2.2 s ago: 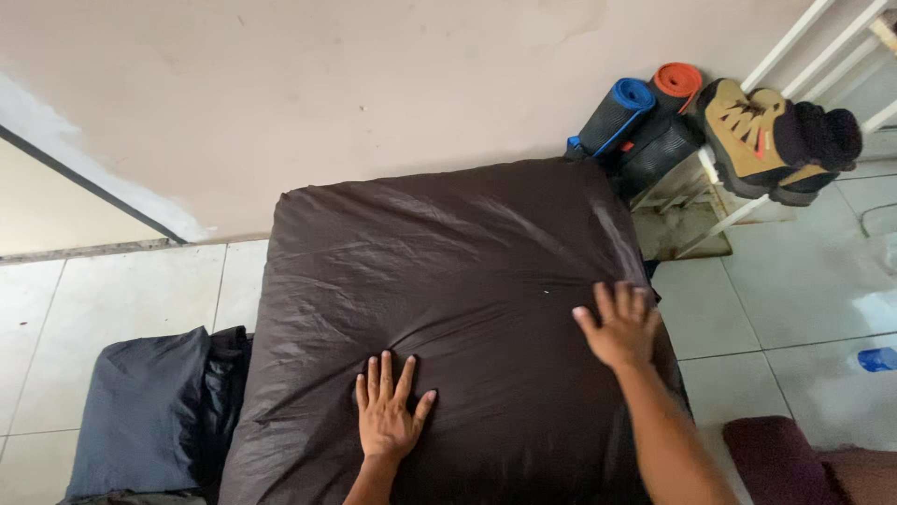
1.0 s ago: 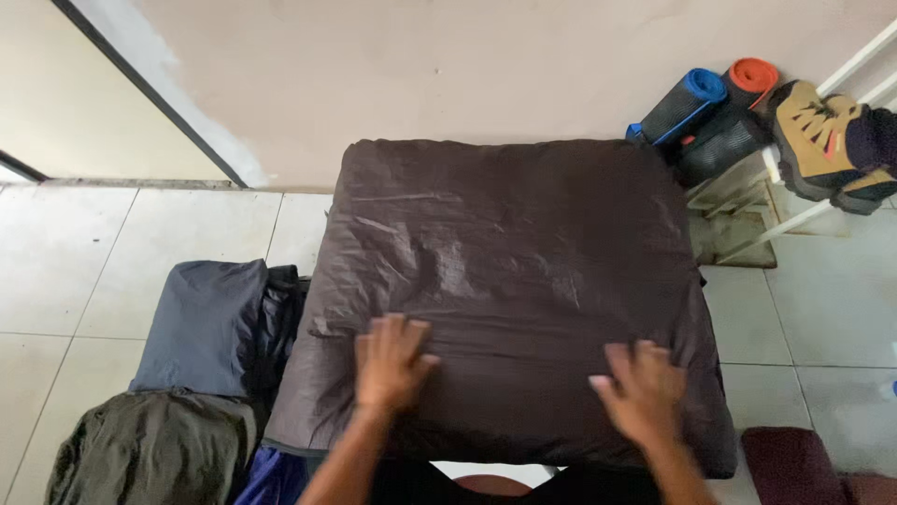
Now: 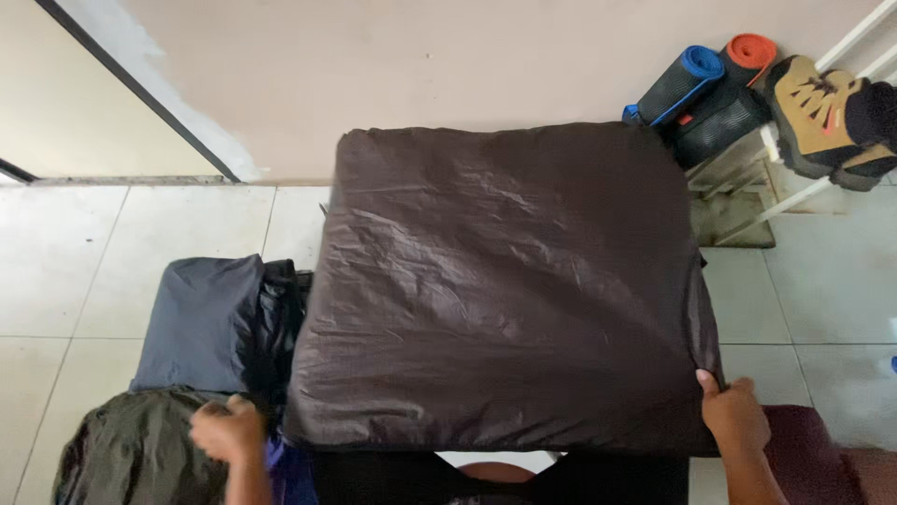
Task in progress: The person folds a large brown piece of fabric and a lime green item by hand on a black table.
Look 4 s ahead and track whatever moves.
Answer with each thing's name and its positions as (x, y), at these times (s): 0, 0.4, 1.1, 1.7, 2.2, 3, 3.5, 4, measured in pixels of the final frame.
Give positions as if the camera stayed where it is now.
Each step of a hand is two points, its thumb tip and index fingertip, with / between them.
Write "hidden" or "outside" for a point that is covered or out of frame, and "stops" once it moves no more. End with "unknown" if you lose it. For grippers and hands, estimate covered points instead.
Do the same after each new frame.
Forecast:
brown sleeping bag with lime green lining: (507, 288) (501, 288) (501, 289) (498, 292) (499, 288) (481, 295) (486, 326) (484, 287)
left hand: (241, 393)/(218, 401) (498, 385)/(490, 346) (410, 463)/(404, 381) (408, 454)/(402, 381) (353, 410)/(365, 370) (213, 434)/(211, 396) (153, 456)/(175, 428) (242, 315)/(241, 308)
right hand: (703, 373)/(730, 394) (526, 384)/(535, 349) (545, 449)/(557, 386) (612, 440)/(608, 386) (662, 423)/(663, 376) (740, 435)/(726, 407) (781, 478)/(769, 449) (699, 299)/(723, 291)

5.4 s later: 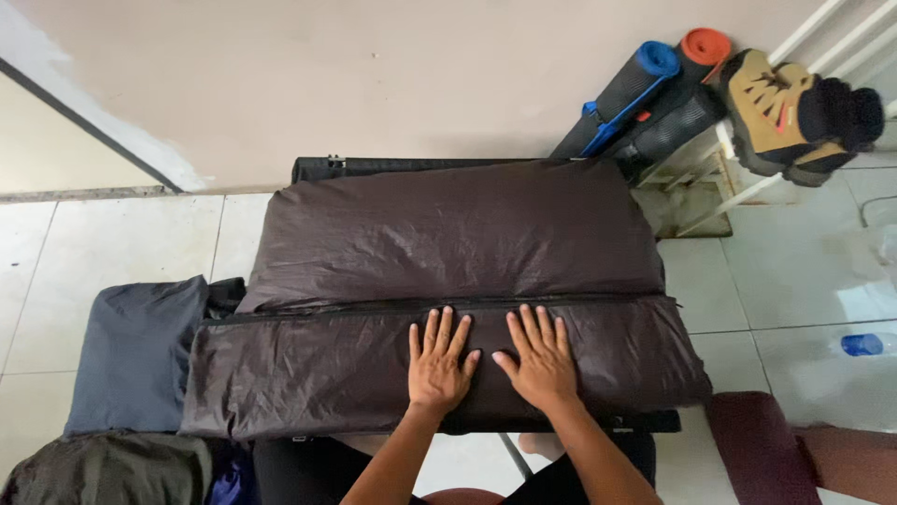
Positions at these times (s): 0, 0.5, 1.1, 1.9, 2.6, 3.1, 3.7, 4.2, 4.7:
brown sleeping bag with lime green lining: (451, 299) (446, 300) (446, 302) (463, 305) (472, 311) (465, 303) (466, 314) (466, 305) (480, 298)
left hand: (478, 353)/(468, 317) (479, 353)/(468, 316) (478, 355)/(468, 317) (480, 359)/(467, 320) (324, 356)/(292, 321) (220, 382)/(235, 390) (257, 366)/(228, 363) (365, 366)/(349, 332) (254, 336)/(213, 351)
right hand: (498, 355)/(512, 314) (589, 335)/(612, 300) (533, 359)/(552, 323) (594, 355)/(625, 320) (626, 341)/(666, 319) (652, 331)/(684, 324) (626, 344)/(650, 334) (503, 373)/(517, 331) (614, 333)/(649, 314)

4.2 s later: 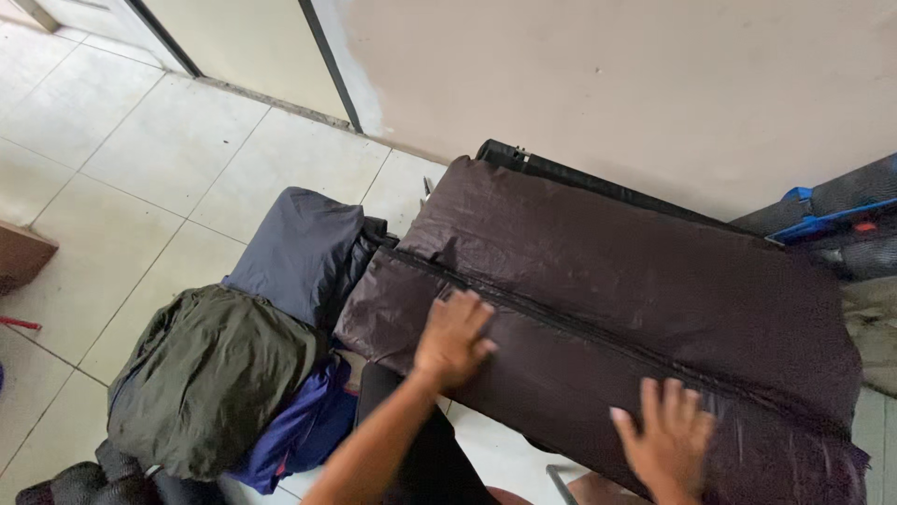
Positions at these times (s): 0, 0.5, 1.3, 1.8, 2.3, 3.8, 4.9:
brown sleeping bag with lime green lining: (610, 334) (615, 335) (595, 333) (595, 332) (599, 332) (589, 333) (586, 333)
left hand: (492, 345)/(490, 309) (409, 276)/(365, 273) (550, 372)/(555, 336) (496, 318)/(492, 283) (500, 316)/(493, 290) (604, 390)/(599, 340) (607, 396)/(606, 347)
right hand: (616, 415)/(649, 383) (744, 436)/(792, 437) (555, 386)/(577, 352) (665, 405)/(691, 363) (657, 393)/(679, 379) (666, 409)/(688, 388) (754, 442)/(817, 433)

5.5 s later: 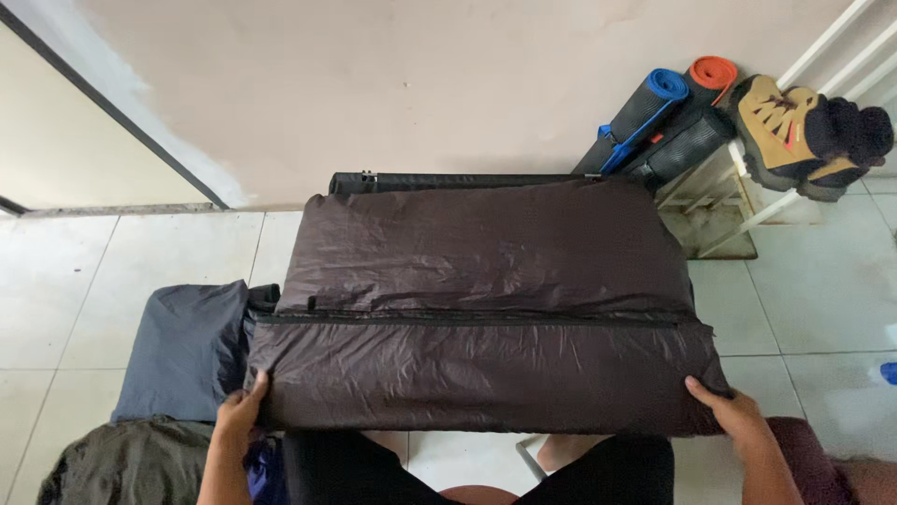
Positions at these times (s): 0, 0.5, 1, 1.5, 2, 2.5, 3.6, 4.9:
brown sleeping bag with lime green lining: (486, 309) (480, 333) (476, 323) (470, 313) (469, 305) (472, 304) (489, 300) (475, 296)
left hand: (265, 370)/(262, 402) (254, 395)/(206, 394) (491, 326)/(466, 286) (492, 330)/(464, 291) (491, 328)/(468, 285) (490, 332)/(468, 288) (496, 320)/(472, 277) (491, 324)/(465, 282)
right hand: (685, 377)/(715, 392) (684, 398)/(743, 386) (470, 308)/(472, 270) (465, 288)/(462, 261) (584, 216)/(606, 198) (533, 320)/(532, 279) (470, 257)/(470, 231) (407, 235)/(412, 205)

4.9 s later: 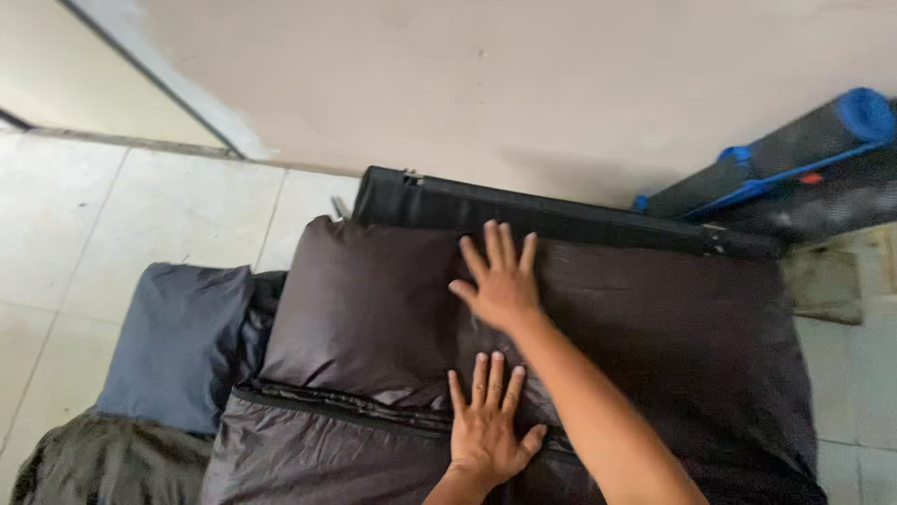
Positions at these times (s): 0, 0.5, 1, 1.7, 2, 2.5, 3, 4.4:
brown sleeping bag with lime green lining: (530, 390) (523, 406) (538, 409) (539, 393) (525, 386) (522, 376) (534, 377) (526, 435)
left hand: (544, 430)/(519, 367) (547, 430)/(525, 371) (522, 410)/(512, 350) (393, 300)/(373, 260) (406, 293)/(382, 263) (503, 293)/(499, 255) (389, 252)/(362, 220) (295, 311)/(312, 293)
right hand: (452, 283)/(464, 238) (688, 313)/(716, 279) (567, 400)/(588, 352) (612, 384)/(644, 344) (592, 381)/(627, 340) (557, 306)/(576, 268) (709, 305)/(739, 286) (758, 410)/(751, 391)

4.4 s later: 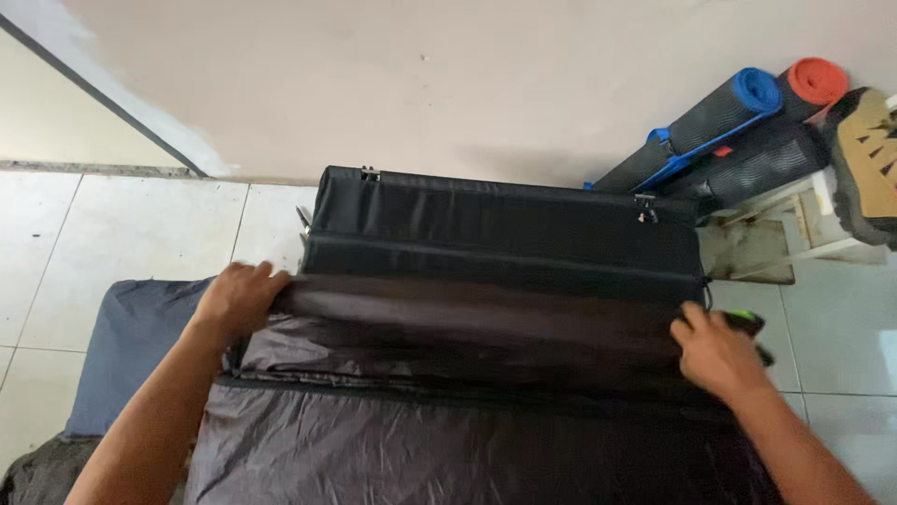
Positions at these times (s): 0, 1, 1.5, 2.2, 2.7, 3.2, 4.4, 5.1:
brown sleeping bag with lime green lining: (491, 393) (497, 415) (488, 422) (477, 430) (481, 440) (474, 435) (478, 438) (494, 442)
left hand: (265, 303)/(281, 284) (277, 320)/(281, 294) (279, 348)/(287, 343) (514, 405)/(491, 357) (499, 423)/(487, 371) (512, 409)/(489, 360) (517, 415)/(496, 363) (523, 419)/(494, 368)
right hand: (689, 347)/(683, 332) (721, 365)/(725, 344) (683, 402)/(674, 377) (699, 409)/(690, 406) (455, 386)/(457, 352) (598, 374)/(632, 342) (681, 371)/(710, 329) (635, 393)/(667, 361)

